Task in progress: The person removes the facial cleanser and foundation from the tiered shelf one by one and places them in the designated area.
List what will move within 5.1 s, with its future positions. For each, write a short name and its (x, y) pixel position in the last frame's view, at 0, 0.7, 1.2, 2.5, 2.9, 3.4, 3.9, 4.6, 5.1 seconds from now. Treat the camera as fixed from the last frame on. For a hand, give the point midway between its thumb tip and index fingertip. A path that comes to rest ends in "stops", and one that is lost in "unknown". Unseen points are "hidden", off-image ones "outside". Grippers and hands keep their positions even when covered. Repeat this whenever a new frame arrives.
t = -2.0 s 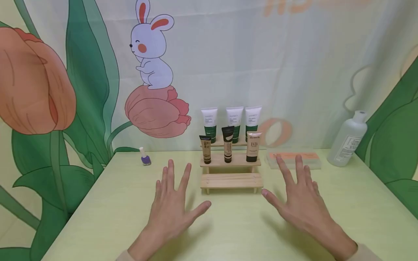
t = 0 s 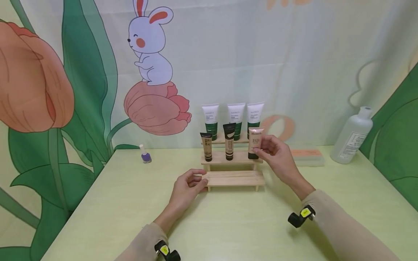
pink BB cream tube with black cap: (255, 143) (276, 138) (304, 135) (356, 167) (352, 175) (348, 182) (349, 184) (350, 186) (352, 186)
right hand: (252, 144) (271, 140) (295, 138) (343, 167) (339, 173) (336, 176) (341, 176) (346, 175) (344, 163)

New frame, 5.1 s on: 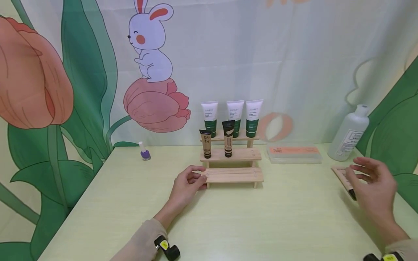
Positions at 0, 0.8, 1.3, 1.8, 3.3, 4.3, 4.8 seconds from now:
black and beige foundation tube: (229, 138) (229, 138) (229, 138) (229, 138) (235, 137) (294, 132) (313, 138)
right hand: (341, 160) (279, 141) (252, 139) (237, 140) (233, 138) (285, 133) (304, 139)

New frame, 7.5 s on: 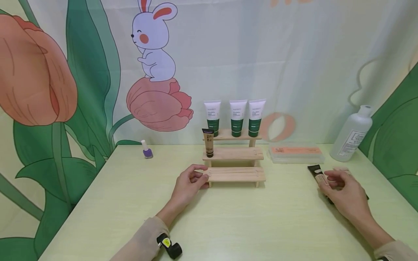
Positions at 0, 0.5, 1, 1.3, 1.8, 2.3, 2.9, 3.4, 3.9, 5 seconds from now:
small tan foundation tube with black cap: (209, 143) (209, 143) (209, 143) (209, 143) (209, 143) (209, 143) (209, 143) (209, 143) (209, 142) (223, 136)
right hand: (312, 172) (315, 164) (308, 154) (295, 150) (265, 145) (247, 142) (230, 139) (216, 139) (209, 141) (221, 134)

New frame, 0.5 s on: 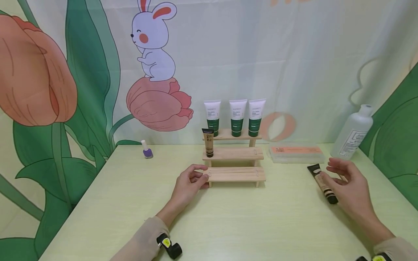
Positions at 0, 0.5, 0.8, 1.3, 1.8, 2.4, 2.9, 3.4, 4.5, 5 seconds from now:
small tan foundation tube with black cap: (209, 143) (209, 143) (209, 143) (209, 143) (209, 143) (209, 143) (209, 143) (209, 142) (223, 136) (245, 133)
right hand: (316, 163) (309, 154) (295, 150) (265, 145) (247, 142) (230, 139) (216, 139) (209, 140) (221, 134) (241, 131)

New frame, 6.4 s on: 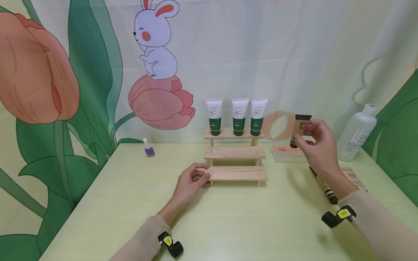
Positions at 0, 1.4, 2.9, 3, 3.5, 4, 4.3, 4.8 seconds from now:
small tan foundation tube with black cap: (299, 131) (298, 174) (299, 183) stops
right hand: (291, 129) (291, 167) (297, 159) (298, 155) (290, 138) (274, 126) (267, 121) (258, 118)

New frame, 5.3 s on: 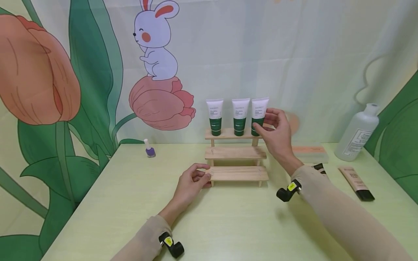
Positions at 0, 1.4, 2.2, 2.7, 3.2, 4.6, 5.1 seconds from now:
white and green facial cleanser tube: (259, 117) (279, 116) (308, 118) (334, 122) (362, 131) (386, 207) (389, 221)
right hand: (256, 118) (274, 117) (302, 119) (325, 122) (351, 132) (374, 198) (375, 211)

